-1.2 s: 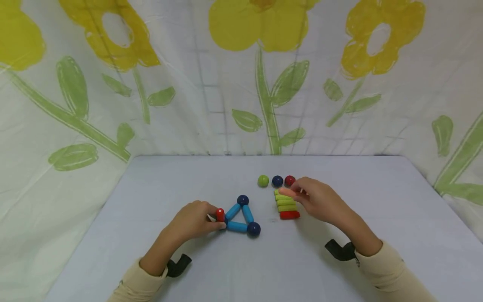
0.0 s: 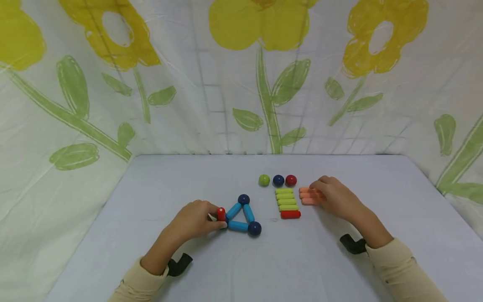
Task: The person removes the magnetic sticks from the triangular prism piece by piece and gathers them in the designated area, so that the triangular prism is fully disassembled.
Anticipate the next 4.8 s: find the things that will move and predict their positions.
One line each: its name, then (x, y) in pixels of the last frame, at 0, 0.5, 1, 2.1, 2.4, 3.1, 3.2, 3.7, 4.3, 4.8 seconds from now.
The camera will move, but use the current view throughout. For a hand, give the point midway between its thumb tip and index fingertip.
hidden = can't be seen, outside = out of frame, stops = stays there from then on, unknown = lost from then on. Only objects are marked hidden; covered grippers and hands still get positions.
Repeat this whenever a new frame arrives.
short red magnetic stick: (221, 215) (221, 215) (221, 215) (263, 170) (300, 161) (286, 215) (285, 221) (286, 225) (290, 223) (294, 222)
right hand: (311, 197) (307, 199) (256, 210) (260, 170) (296, 164) (292, 217) (292, 217) (290, 226) (272, 223) (251, 245)

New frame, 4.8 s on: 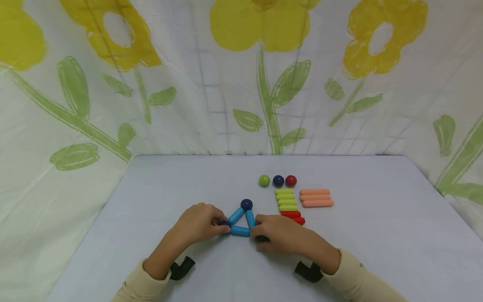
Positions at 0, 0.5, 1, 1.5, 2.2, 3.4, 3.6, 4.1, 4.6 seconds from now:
dark blue magnetic ball: (259, 234) (300, 174) (306, 179) (304, 181) stops
dark blue magnetic ball: (246, 205) (247, 205) (247, 205) (247, 205) (247, 205) (247, 206) (255, 219) (258, 230) (259, 232)
short blue magnetic stick: (251, 218) (251, 220) (251, 220) (251, 220) (251, 220) (282, 240) (292, 234) (293, 231) (302, 231)
short blue magnetic stick: (236, 216) (236, 216) (236, 216) (236, 216) (236, 216) (237, 216) (240, 224) (241, 230) (241, 231)
short blue magnetic stick: (241, 231) (241, 231) (241, 231) (241, 231) (241, 231) (238, 239) (233, 245) (228, 248) (227, 248)
right hand: (251, 245) (292, 178) (300, 178) (299, 178) (264, 204) (282, 241) (291, 235) (290, 229) (251, 238)

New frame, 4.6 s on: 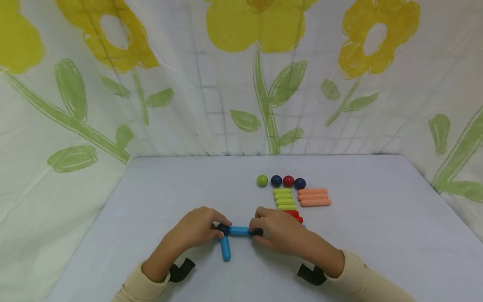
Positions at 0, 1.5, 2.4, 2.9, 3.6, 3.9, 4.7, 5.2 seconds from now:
dark blue magnetic ball: (257, 232) (313, 179) stops
dark blue magnetic ball: (224, 230) (224, 230) (224, 230) (224, 230) (224, 229) (225, 230) (228, 245) (228, 246)
short blue magnetic stick: (239, 231) (240, 232) (240, 232) (239, 234) (278, 250) (295, 245) (293, 236) (298, 235)
short blue magnetic stick: (226, 248) (226, 249) (226, 249) (226, 249) (226, 249) (226, 249) (243, 249) (242, 249)
left hand: (224, 232) (225, 232) (225, 232) (223, 232) (225, 232) (225, 232) (226, 250) (226, 251)
right hand: (249, 238) (306, 180) (271, 201) (238, 236) (278, 253) (296, 248) (280, 240) (243, 248)

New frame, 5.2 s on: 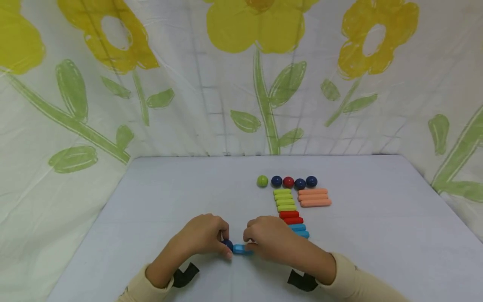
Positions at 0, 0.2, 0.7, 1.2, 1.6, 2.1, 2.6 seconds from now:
dark blue magnetic ball: (228, 246) (228, 245) (227, 245) (228, 245) (228, 246) (256, 240) (292, 197)
short blue magnetic stick: (242, 249) (239, 257) (265, 261) (299, 255) (297, 242) (300, 242) (304, 241)
left hand: (226, 251) (225, 251) (224, 251) (225, 252) (227, 250) (235, 235) (232, 237)
right hand: (243, 248) (238, 256) (264, 263) (299, 259) (296, 245) (264, 247) (284, 200)

